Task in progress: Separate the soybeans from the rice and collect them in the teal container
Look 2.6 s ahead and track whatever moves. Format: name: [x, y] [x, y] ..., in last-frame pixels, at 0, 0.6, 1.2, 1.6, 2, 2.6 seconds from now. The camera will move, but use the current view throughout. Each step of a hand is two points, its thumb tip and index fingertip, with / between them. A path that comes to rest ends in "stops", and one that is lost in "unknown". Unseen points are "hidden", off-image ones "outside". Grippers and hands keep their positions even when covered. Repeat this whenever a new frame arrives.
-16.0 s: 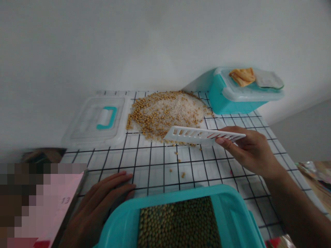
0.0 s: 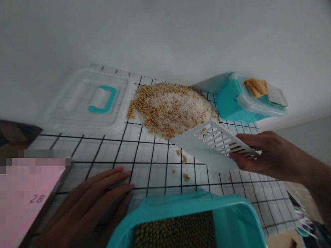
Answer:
white slotted plastic scraper: [212, 145] [199, 141] [200, 121] [200, 115] [209, 119] [209, 128]
left hand: [121, 201]/[132, 188] [124, 201]/[131, 187] [122, 200]/[130, 188] [121, 200]/[129, 188] [123, 203]/[131, 188] [116, 207]/[132, 188]
right hand: [235, 157]/[235, 157] [222, 151]/[224, 151] [220, 129]/[221, 127] [219, 123]/[222, 120] [231, 128]/[230, 126] [230, 138]/[225, 134]

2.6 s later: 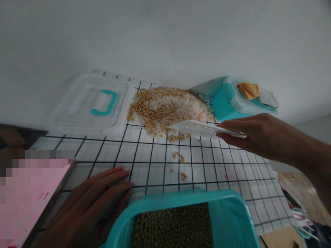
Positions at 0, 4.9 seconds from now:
white slotted plastic scraper: [204, 129] [194, 151]
right hand: [223, 137]/[219, 134] [227, 158]/[217, 152]

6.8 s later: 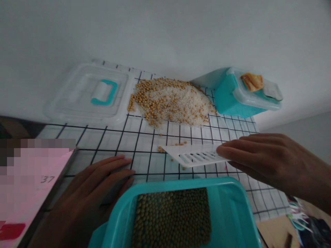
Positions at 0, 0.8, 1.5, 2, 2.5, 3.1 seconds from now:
white slotted plastic scraper: hidden [197, 160] [195, 134] [192, 130] [190, 134] [190, 135]
left hand: [113, 189]/[133, 172] [117, 187]/[133, 172] [118, 189]/[132, 173] [118, 189]/[133, 174] [118, 190]/[132, 174] [120, 194]/[132, 175]

